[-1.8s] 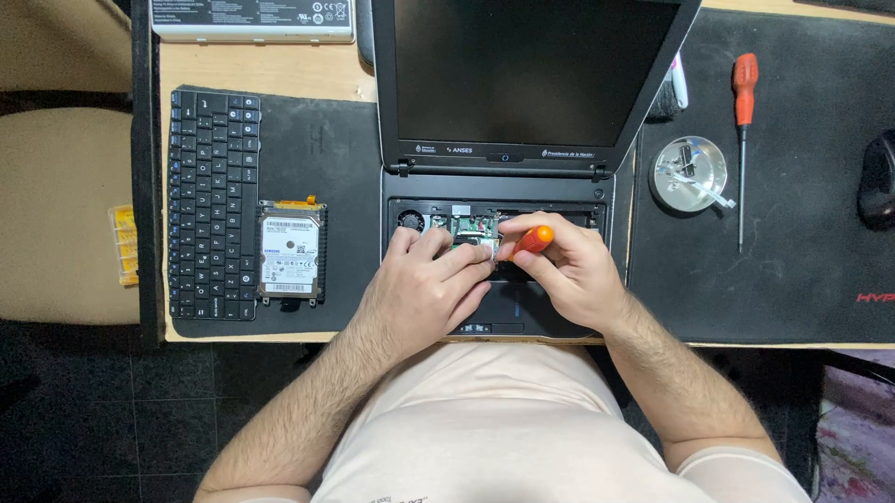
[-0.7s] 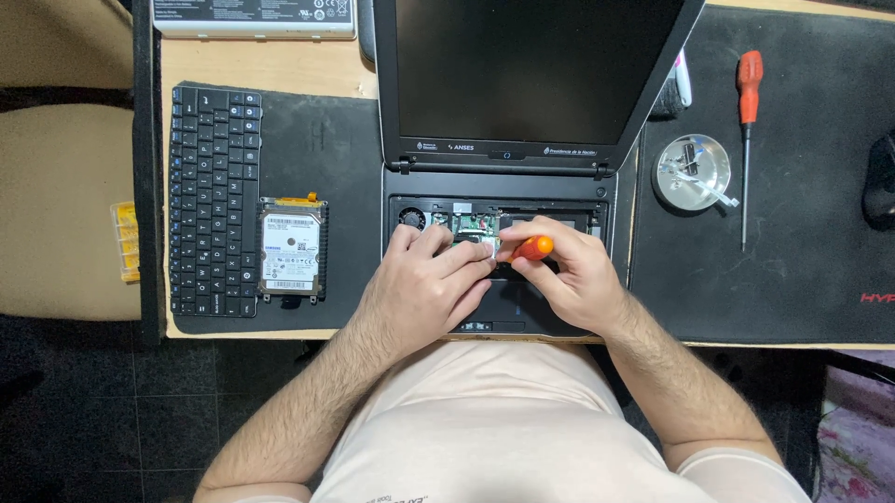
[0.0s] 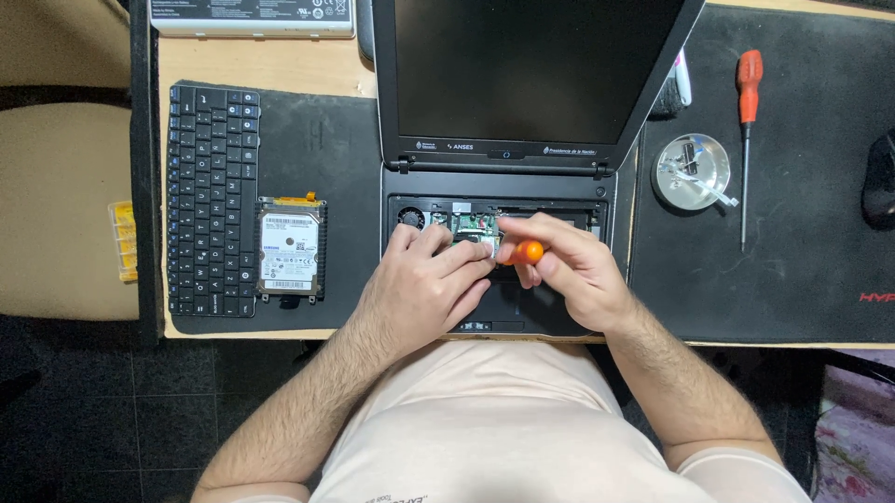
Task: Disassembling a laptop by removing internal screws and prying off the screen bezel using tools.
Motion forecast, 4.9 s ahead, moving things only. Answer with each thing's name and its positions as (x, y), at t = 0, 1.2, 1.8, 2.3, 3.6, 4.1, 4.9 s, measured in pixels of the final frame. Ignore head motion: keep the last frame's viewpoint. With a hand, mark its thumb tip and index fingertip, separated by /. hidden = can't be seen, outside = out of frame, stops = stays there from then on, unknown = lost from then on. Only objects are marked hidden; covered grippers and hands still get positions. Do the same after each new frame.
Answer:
short orange-red screwdriver with yellow cap: (524, 253) (538, 240) (583, 236) (796, 186) (617, 246) (642, 240) (638, 252)
small wireless card with white label: (484, 247) (484, 247) (484, 247) (484, 247) (488, 246) (310, 255) (296, 263)
left hand: (490, 276)/(485, 270) (484, 278)/(485, 266) (485, 281)/(490, 265) (483, 274)/(483, 262) (501, 263)/(489, 232) (314, 272)/(300, 236) (325, 277)/(315, 246)
right hand: (537, 257)/(502, 225) (528, 249)/(528, 224) (589, 239)/(590, 212) (757, 166)/(763, 175) (584, 243)/(589, 241) (605, 236)/(612, 236) (619, 252)/(611, 243)

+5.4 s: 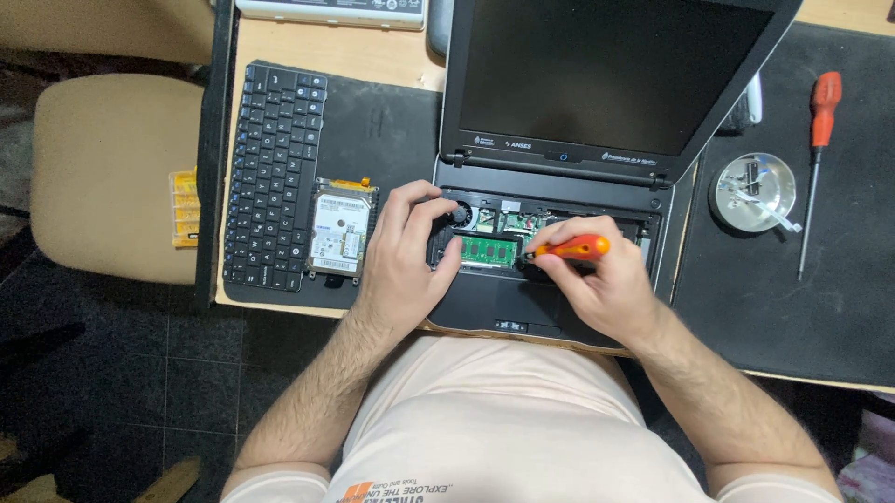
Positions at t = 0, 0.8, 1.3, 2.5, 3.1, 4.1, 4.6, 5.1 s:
short orange-red screwdriver with yellow cap: (569, 250) (568, 255) (597, 243) (608, 226) (614, 228) (683, 264) (695, 269) (695, 269)
green RAM module: (485, 251) (485, 251) (486, 243) (321, 234) (331, 228) (327, 234) stops
left hand: (453, 234)/(454, 204) (444, 237)/(463, 237) (489, 236)/(488, 239) (318, 236)/(311, 225) (334, 229)/(338, 227) (453, 245)/(471, 254) (440, 240)/(470, 215) (460, 211)/(451, 150)
right hand: (540, 253)/(555, 238) (542, 254)/(551, 240) (569, 244)/(579, 230) (591, 225)/(606, 213) (592, 228)/(602, 212) (678, 275)/(697, 241) (629, 278)/(621, 266) (572, 250)/(564, 237)

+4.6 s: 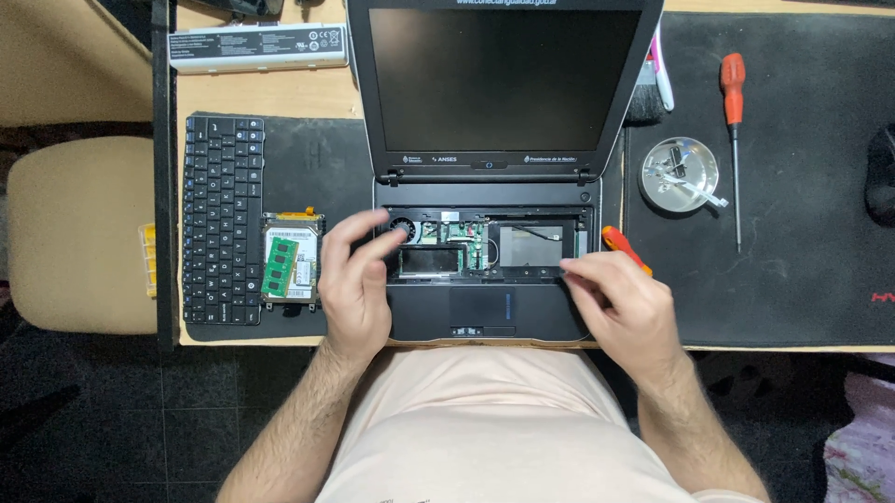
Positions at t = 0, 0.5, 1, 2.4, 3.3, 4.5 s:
short orange-red screwdriver with yellow cap: (626, 253) (626, 253) (626, 253) (626, 253) (653, 237) (661, 243)
left hand: (373, 258)/(404, 231) (402, 228)/(381, 172) (444, 257)/(448, 244) (401, 260)/(398, 265) (409, 250)/(400, 242) (374, 227)/(372, 206)
right hand: (571, 271)/(559, 261) (513, 252)/(502, 241) (485, 263)/(477, 243) (650, 259)/(658, 240) (656, 245)/(634, 236) (665, 253)/(645, 238)

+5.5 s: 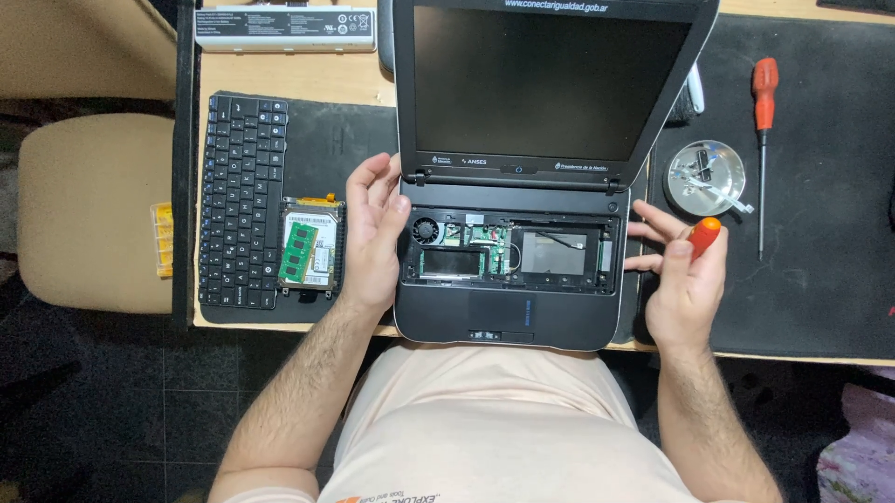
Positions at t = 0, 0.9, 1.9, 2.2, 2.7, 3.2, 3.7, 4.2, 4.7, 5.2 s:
short orange-red screwdriver with yellow cap: (698, 242) (704, 254) (669, 264) (670, 274) (652, 259) (642, 254) (681, 150) (662, 152) (667, 156) (674, 156)
dark grey laptop: (516, 183) (520, 185) (511, 254) (515, 312) (509, 329) (511, 321) (517, 320) (515, 320) (521, 326) (520, 326)
left hand: (403, 198)/(385, 159) (390, 210)/(377, 176) (399, 217)/(409, 182) (404, 277)/(407, 241) (399, 300)/(398, 249) (411, 311)/(400, 260) (424, 218)/(429, 196) (426, 219)/(429, 198) (431, 226)/(433, 212) (434, 225)/(429, 210)
right hand: (687, 236)/(674, 239) (693, 242)/(676, 254) (635, 265)/(658, 273) (624, 279)/(659, 291) (608, 283)/(627, 272) (600, 293)/(635, 276) (646, 162)/(681, 99) (638, 155)/(661, 120) (661, 147)/(657, 106) (679, 149)/(695, 126)

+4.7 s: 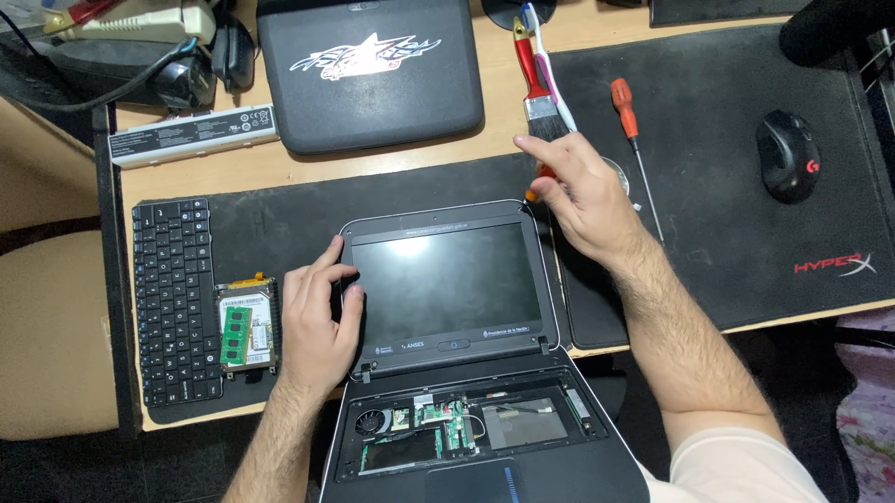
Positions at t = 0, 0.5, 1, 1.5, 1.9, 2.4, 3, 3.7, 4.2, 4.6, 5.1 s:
right hand: (532, 175)/(520, 142) (548, 174)/(557, 151) (551, 157)/(552, 158) (547, 158)/(533, 169) (545, 157)/(546, 159) (542, 159)/(533, 155) (536, 166)/(522, 138) (535, 179)/(538, 165) (530, 182)/(530, 169) (523, 195)/(539, 172) (530, 177)/(523, 151)

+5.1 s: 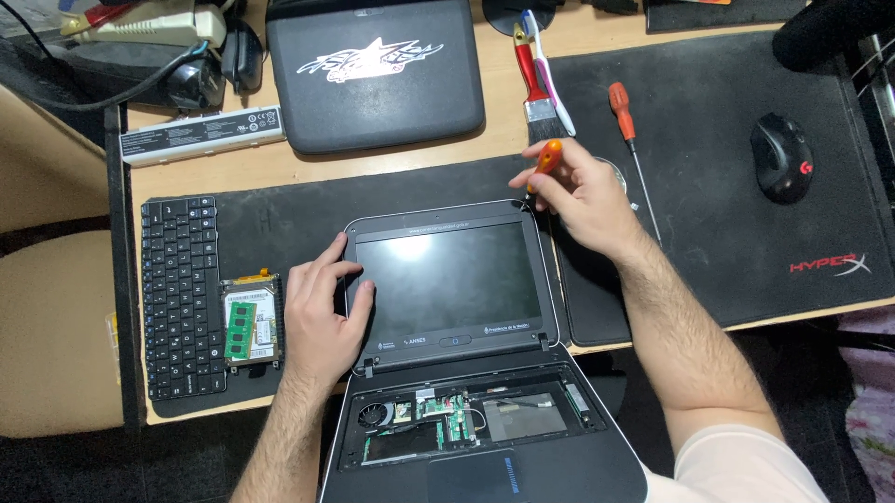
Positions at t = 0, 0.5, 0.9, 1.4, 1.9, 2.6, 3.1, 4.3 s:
short orange-red screwdriver with yellow cap: (543, 166) (625, 141) (619, 140) (342, 191) (343, 194) (334, 201) (333, 197) (341, 197)
left hand: (366, 280)/(359, 269) (365, 280)/(359, 269) (335, 285)/(350, 268) (336, 274)/(351, 247) (340, 267)/(348, 246) stops
right hand: (531, 177)/(525, 152) (602, 160)/(605, 147) (596, 137)/(589, 161) (338, 208)/(323, 158) (341, 212)/(323, 171) (323, 192)/(316, 189) (335, 171)/(304, 167) (333, 187)/(329, 168)

